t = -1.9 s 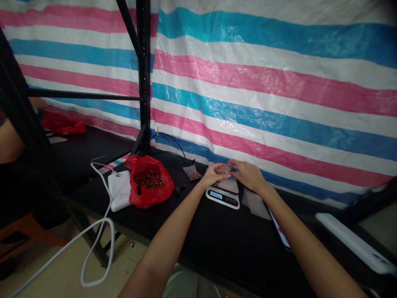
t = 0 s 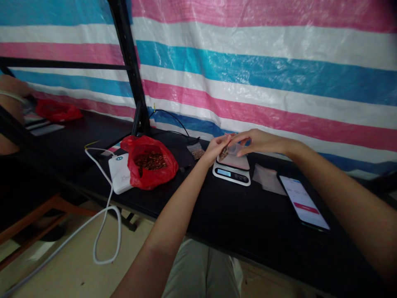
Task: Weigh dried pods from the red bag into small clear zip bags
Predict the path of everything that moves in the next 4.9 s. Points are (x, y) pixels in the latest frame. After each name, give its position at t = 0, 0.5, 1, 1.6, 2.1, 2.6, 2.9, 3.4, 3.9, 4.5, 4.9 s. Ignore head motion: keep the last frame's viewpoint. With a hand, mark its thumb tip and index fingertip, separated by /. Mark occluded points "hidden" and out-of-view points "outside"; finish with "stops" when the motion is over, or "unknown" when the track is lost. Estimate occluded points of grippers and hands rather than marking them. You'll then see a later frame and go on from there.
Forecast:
clear zip bag with pods: (225, 151) (231, 143) (239, 159) (237, 159) (234, 159) (234, 159) (234, 159) (234, 159) (234, 159) (234, 159) (243, 158)
small clear plastic cup: (234, 149) (245, 146) (258, 165) (208, 158) (158, 165) (159, 160) (157, 160) (158, 161) (157, 159) (194, 144) (265, 152)
left hand: (231, 136)/(236, 137) (238, 147)/(234, 134) (237, 158)/(229, 137) (161, 148)/(157, 137) (147, 152)/(144, 154) (149, 153)/(143, 155) (151, 147)/(147, 153) (151, 141)/(151, 146) (154, 139)/(156, 136) (172, 143)/(174, 135) (249, 168)/(248, 156)
right hand: (239, 155)/(227, 147) (250, 151)/(239, 143) (261, 169)/(251, 161) (209, 168)/(203, 152) (156, 170)/(160, 160) (165, 161)/(162, 157) (162, 161)/(158, 157) (158, 166)/(154, 159) (152, 165)/(151, 156) (194, 148)/(196, 138) (265, 155)/(266, 147)

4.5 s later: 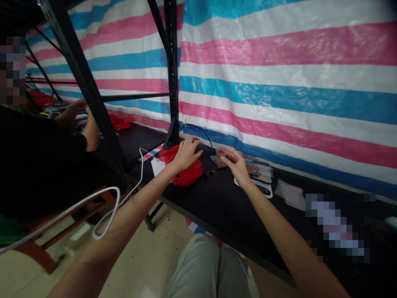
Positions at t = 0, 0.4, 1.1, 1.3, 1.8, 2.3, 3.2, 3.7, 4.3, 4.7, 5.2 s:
clear zip bag with pods: (257, 171) (265, 170) (261, 159) (256, 159) (260, 164) (256, 171) (256, 171) (256, 171) (256, 171) (256, 170) (260, 170)
small clear plastic cup: (221, 154) (289, 167) (287, 167) (281, 167) (282, 168) (286, 170) (290, 174) (288, 174) (291, 174) (291, 174) hidden
left hand: (203, 151)/(205, 145) (272, 181)/(270, 170) (267, 154)/(265, 152) (261, 152)/(260, 151) (266, 165)/(263, 159) (259, 159)/(257, 154) (242, 154)/(244, 154) (242, 154)/(244, 155) (240, 155)/(242, 155) (255, 157)/(256, 155) (262, 160)/(261, 161)
right hand: (221, 157)/(223, 149) (288, 169)/(290, 163) (288, 168)/(289, 163) (282, 168)/(283, 163) (279, 169)/(283, 163) (283, 170)/(289, 164) (283, 175)/(290, 168) (285, 176)/(293, 172) (267, 170)/(267, 172) (267, 166)/(264, 165) (271, 165)/(271, 160)

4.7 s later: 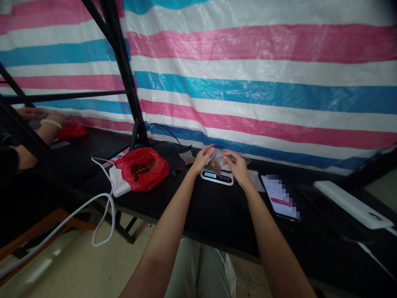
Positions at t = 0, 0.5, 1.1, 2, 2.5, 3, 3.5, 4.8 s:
clear zip bag with pods: (215, 161) (218, 161) (226, 162) (229, 162) (224, 156) (220, 160) (219, 161) (222, 163)
left hand: (214, 149)/(216, 147) (219, 152)/(219, 152) (229, 166)/(228, 160) (229, 158)/(230, 160) (221, 152)/(223, 153) (220, 151)/(219, 152) stops
right hand: (223, 156)/(222, 156) (227, 155)/(228, 150) (226, 155)/(226, 153) (232, 152)/(232, 150) (234, 151)/(232, 152) (230, 153)/(228, 153) stops

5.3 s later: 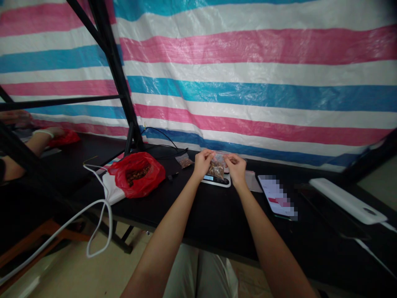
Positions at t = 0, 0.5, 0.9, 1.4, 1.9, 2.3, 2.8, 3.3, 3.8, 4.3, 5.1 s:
clear zip bag with pods: (218, 166) (219, 168) (218, 169) (218, 169) (220, 169) (220, 170) (218, 168) (194, 154) (191, 163) (190, 163) (188, 163)
empty clear zip bag: hidden hidden hidden hidden hidden hidden hidden hidden (241, 177) (237, 159) (214, 156)
left hand: (215, 153)/(216, 155) (217, 154)/(216, 156) (219, 157)/(218, 158) (218, 157)/(218, 159) (219, 158)/(219, 159) (219, 157)/(220, 159) (215, 155)/(216, 157) (186, 148)/(189, 149) (183, 153)/(177, 150) (184, 147)/(184, 146) (222, 159)/(221, 159)
right hand: (224, 156)/(225, 159) (223, 156)/(224, 158) (220, 158)/(220, 159) (220, 158)/(220, 160) (221, 158)/(221, 160) (221, 158)/(221, 159) (224, 156)/(222, 158) (233, 155)/(232, 153) (246, 171)/(246, 169) (248, 154)/(249, 155) (224, 154)/(219, 154)

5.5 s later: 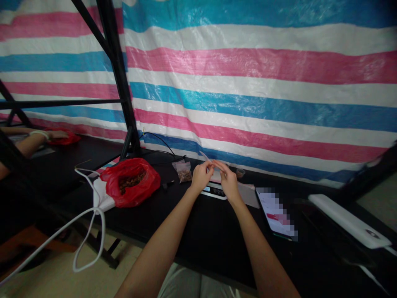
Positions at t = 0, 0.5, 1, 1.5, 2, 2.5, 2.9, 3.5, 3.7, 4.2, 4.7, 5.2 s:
empty clear zip bag: (210, 164) (212, 167) (211, 167) (212, 165) (213, 164) (216, 162) (218, 164) (218, 173) (216, 173) stops
left hand: (214, 167)/(216, 168) (216, 166)/(216, 168) (216, 166)/(215, 171) (219, 171)/(218, 174) (219, 170)/(218, 174) (219, 169)/(216, 172) (213, 170)/(214, 171) (222, 180)/(226, 167) (220, 178)/(223, 162) (219, 177)/(219, 161) (219, 180)/(218, 163) (218, 181)/(217, 166)
right hand: (219, 170)/(213, 161) (218, 171)/(215, 161) (217, 168)/(215, 166) (220, 171)/(216, 167) (219, 170)/(218, 169) (220, 168)/(220, 167) (225, 166)/(224, 167) (223, 170)/(220, 167) (221, 170)/(218, 167) (221, 169)/(219, 164) (218, 169)/(216, 169) (217, 169)/(217, 171)

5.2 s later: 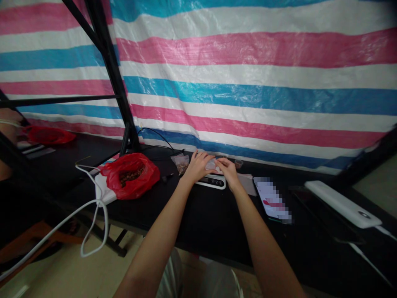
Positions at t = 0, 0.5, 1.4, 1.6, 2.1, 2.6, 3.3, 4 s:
small clear plastic cup: (239, 164) (239, 164) (234, 163) (233, 162) (232, 162) (234, 163) (232, 164) (223, 157)
left hand: (216, 172)/(215, 158) (217, 169)/(214, 157) (218, 167)/(213, 152) (218, 167)/(210, 147) (199, 151)/(195, 143) (204, 153)/(199, 145) (216, 175)/(215, 157) (217, 167)/(216, 155)
right hand: (215, 160)/(215, 163) (237, 165)/(243, 156) (229, 164)/(235, 157) (227, 163)/(233, 157) (227, 164)/(232, 157) (228, 164)/(233, 158) (228, 165)/(232, 158) (218, 161)/(224, 151)

